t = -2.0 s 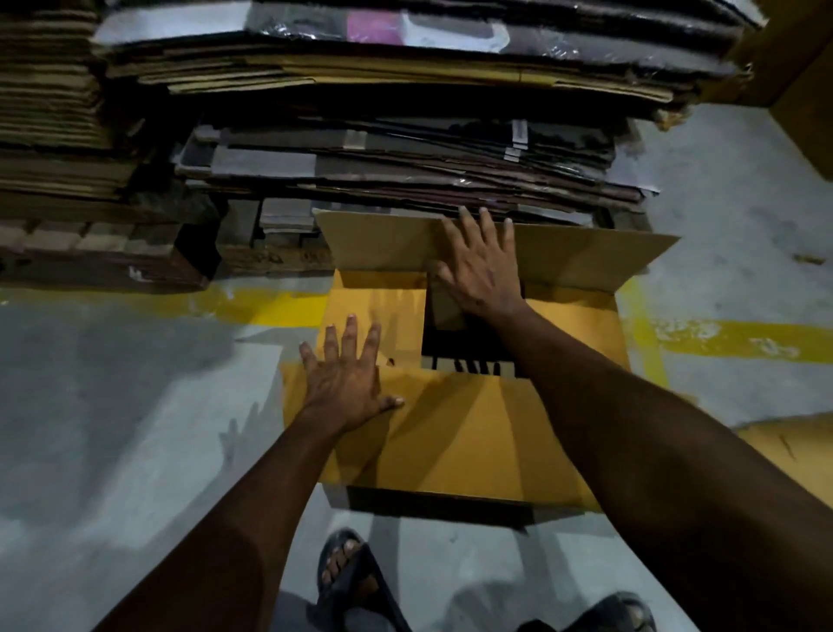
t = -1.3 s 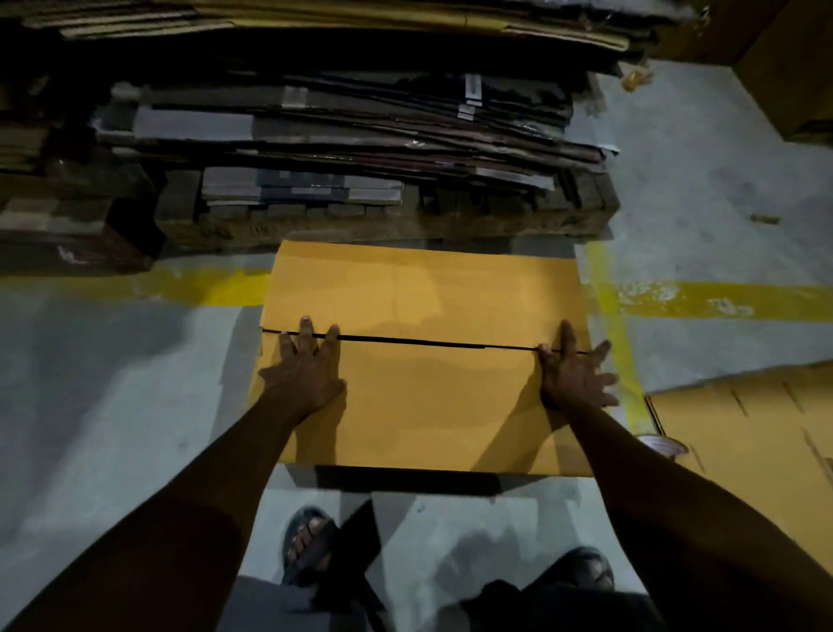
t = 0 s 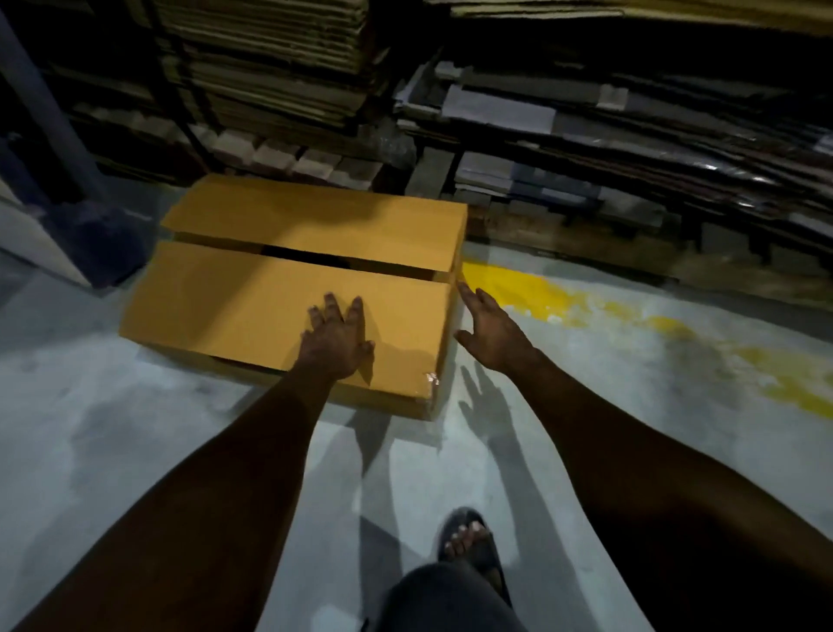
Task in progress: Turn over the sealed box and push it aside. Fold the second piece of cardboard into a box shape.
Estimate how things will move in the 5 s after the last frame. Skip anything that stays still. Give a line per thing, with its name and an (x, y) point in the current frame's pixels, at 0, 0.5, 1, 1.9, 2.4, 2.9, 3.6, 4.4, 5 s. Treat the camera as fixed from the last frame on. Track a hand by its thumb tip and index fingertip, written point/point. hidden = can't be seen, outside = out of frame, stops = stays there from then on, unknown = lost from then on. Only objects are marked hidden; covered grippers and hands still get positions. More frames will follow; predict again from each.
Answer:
assembled brown cardboard box: (306, 289) (426, 331) (426, 331) (277, 303) (233, 279) hidden hidden hidden hidden
left hand: (380, 339)/(362, 290) (689, 397)/(711, 331) outside (414, 365)/(388, 306) (371, 345)/(354, 288) outside outside outside unknown
right hand: (464, 331)/(474, 279) (737, 415)/(776, 362) outside (398, 326)/(412, 299) (390, 321)/(410, 277) outside outside outside unknown

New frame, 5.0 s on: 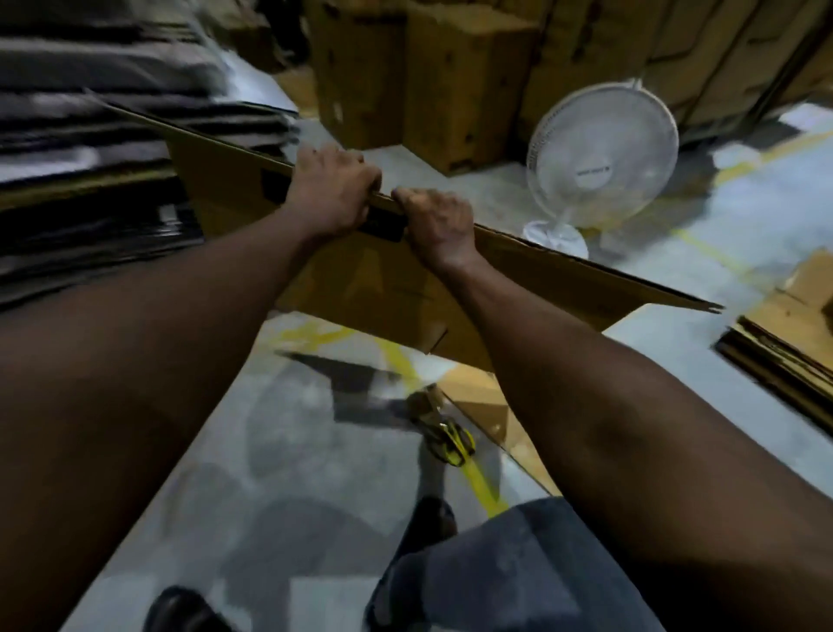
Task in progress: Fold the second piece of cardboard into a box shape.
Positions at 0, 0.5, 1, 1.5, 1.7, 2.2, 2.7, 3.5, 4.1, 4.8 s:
Crompton cardboard carton with pale worn edges: (397, 274) (12, 410) (97, 450) (154, 427) (156, 424) (148, 425) (157, 427) (154, 422) (148, 423) (157, 414)
left hand: (352, 209)/(358, 186) (41, 398)/(56, 393) (105, 440)/(113, 439) (152, 422)/(148, 421) (162, 423)/(152, 417) (152, 409)/(151, 424) (144, 407)/(144, 419) (153, 399)/(163, 392) (60, 398)/(59, 394) (99, 374)/(101, 349)
right hand: (389, 209)/(385, 200) (177, 358)/(155, 353) (210, 387)/(196, 386) (237, 394)/(224, 367) (236, 396)/(224, 363) (231, 406)/(216, 371) (224, 394)/(219, 394) (215, 430)/(210, 432) (254, 410)/(244, 407) (242, 432)/(237, 428)

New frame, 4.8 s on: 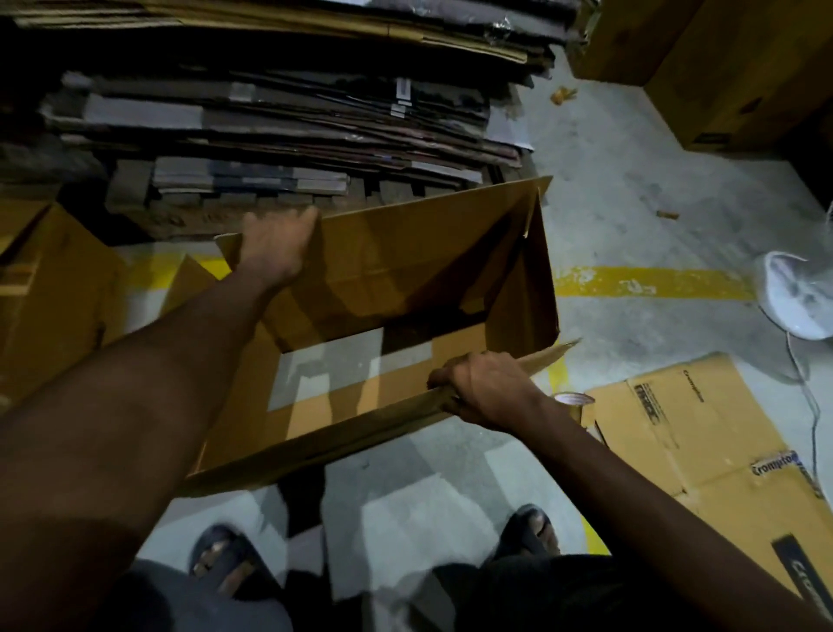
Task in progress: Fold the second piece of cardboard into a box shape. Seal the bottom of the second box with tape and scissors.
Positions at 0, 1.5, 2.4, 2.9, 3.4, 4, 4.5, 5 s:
Crompton cardboard carton with pale worn edges: (377, 345) (382, 359) (398, 348) (391, 349) (385, 338) (386, 342) (386, 336) (414, 329)
left hand: (303, 251)/(312, 225) (200, 404)/(192, 390) (368, 470)/(346, 370) (337, 380)/(309, 326) (316, 387)/(317, 342) (333, 383)/(340, 330) (501, 341)/(491, 301) (528, 339)/(514, 302)
right hand: (431, 390)/(423, 379) (443, 433)/(439, 410) (460, 346)/(477, 327) (480, 340)/(488, 311) (453, 346)/(458, 312) (391, 305)/(397, 297) (573, 339)/(580, 324) (579, 411)/(614, 413)

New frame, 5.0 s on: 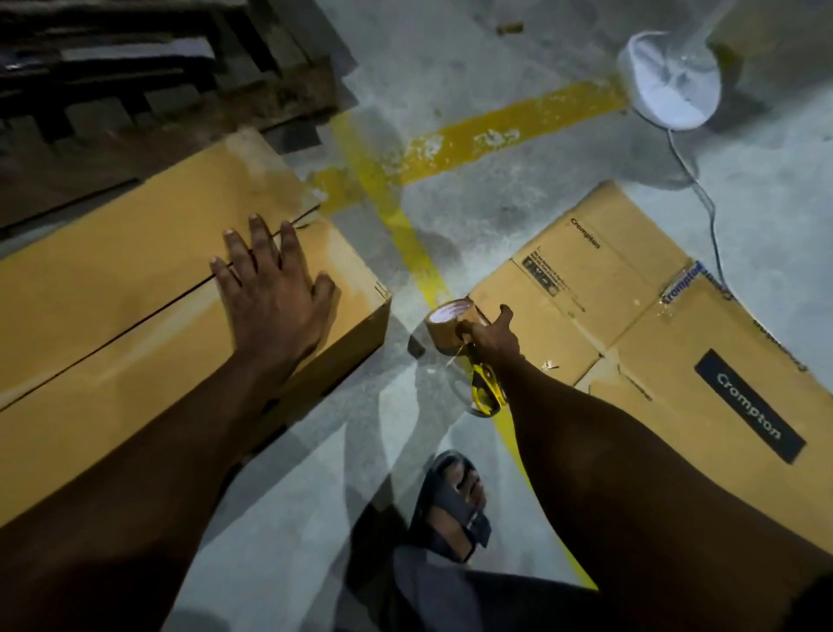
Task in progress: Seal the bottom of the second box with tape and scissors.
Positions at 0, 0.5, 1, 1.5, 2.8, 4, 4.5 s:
Crompton cardboard carton with pale worn edges: (163, 326) (131, 340) (92, 392) (87, 375) stops
roll of brown packing tape: (453, 324) (459, 262) outside outside outside outside outside
yellow-handled scissors: (484, 384) (475, 344) (21, 422) outside outside (90, 307) (83, 283)
left hand: (321, 275)/(281, 227) (300, 292)/(273, 228) outside outside outside outside outside
right hand: (454, 327)/(499, 308) (458, 267)/(484, 251) outside outside outside outside outside

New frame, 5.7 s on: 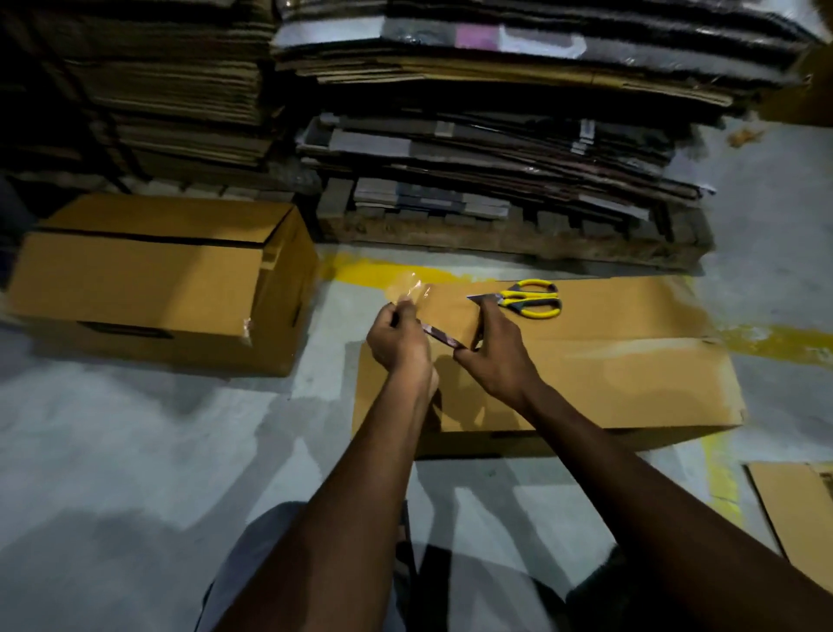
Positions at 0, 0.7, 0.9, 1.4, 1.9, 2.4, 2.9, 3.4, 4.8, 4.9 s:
roll of brown packing tape: (446, 323) (446, 312) (442, 315) (439, 330) (448, 329) (451, 332) (450, 335) (455, 332) (680, 330) (679, 329)
left hand: (404, 300)/(420, 310) (404, 305)/(404, 303) (398, 314)/(401, 315) (405, 332)/(404, 326) (390, 342)/(392, 341) (399, 346)/(399, 345) (407, 355)/(394, 359) (435, 371)/(417, 334) (557, 370)/(532, 331) (562, 369)/(540, 328)
right hand: (452, 350)/(463, 306) (454, 329)/(461, 293) (451, 333)/(457, 297) (453, 340)/(460, 309) (443, 340)/(454, 303) (439, 345)/(455, 306) (440, 342)/(451, 301) (458, 343)/(464, 303) (693, 347)/(699, 323) (685, 341)/(692, 322)

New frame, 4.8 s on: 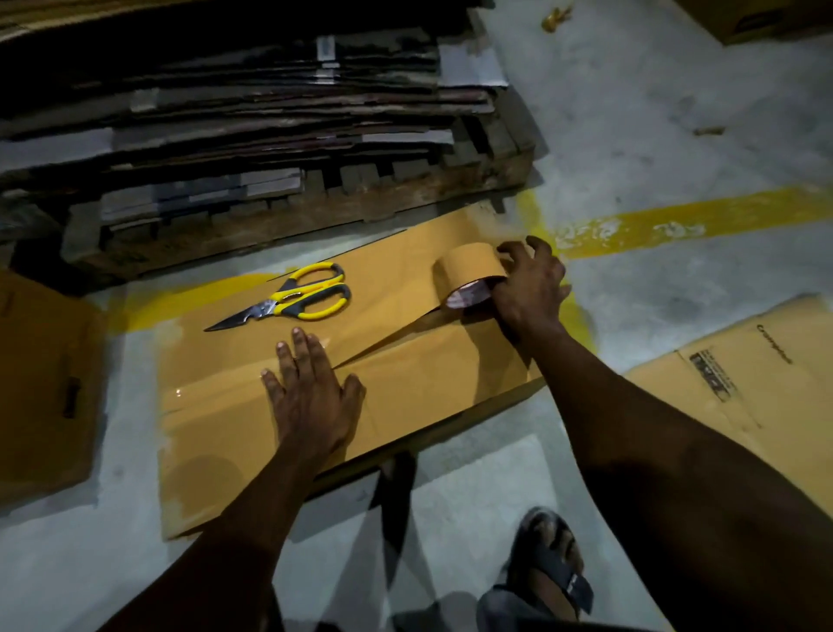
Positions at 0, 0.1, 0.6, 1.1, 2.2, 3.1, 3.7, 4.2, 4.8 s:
Crompton cardboard carton with pale worn edges: (351, 365) (349, 366) (314, 394) (323, 392) (326, 387) (303, 398) (315, 389) stops
roll of brown packing tape: (469, 276) (468, 275) (446, 318) (494, 289) (544, 300) (541, 303) (539, 305) stops
yellow-handled scissors: (286, 301) (286, 301) (286, 301) (286, 301) (286, 301) (286, 301) (250, 322) (395, 323) (436, 315)
left hand: (352, 374)/(309, 335) (357, 370)/(316, 329) (374, 379)/(328, 333) (375, 380)/(331, 335) (411, 369)/(369, 323) (517, 349)/(500, 294) (193, 460)/(169, 410) (375, 370)/(349, 327) (436, 354)/(403, 309)
right hand: (501, 286)/(503, 253) (491, 282)/(497, 254) (479, 322)/(488, 287) (526, 296)/(524, 258) (574, 293)/(575, 262) (503, 280)/(510, 245) (293, 346)/(288, 313) (430, 345)/(447, 328) (544, 312)/(552, 291)

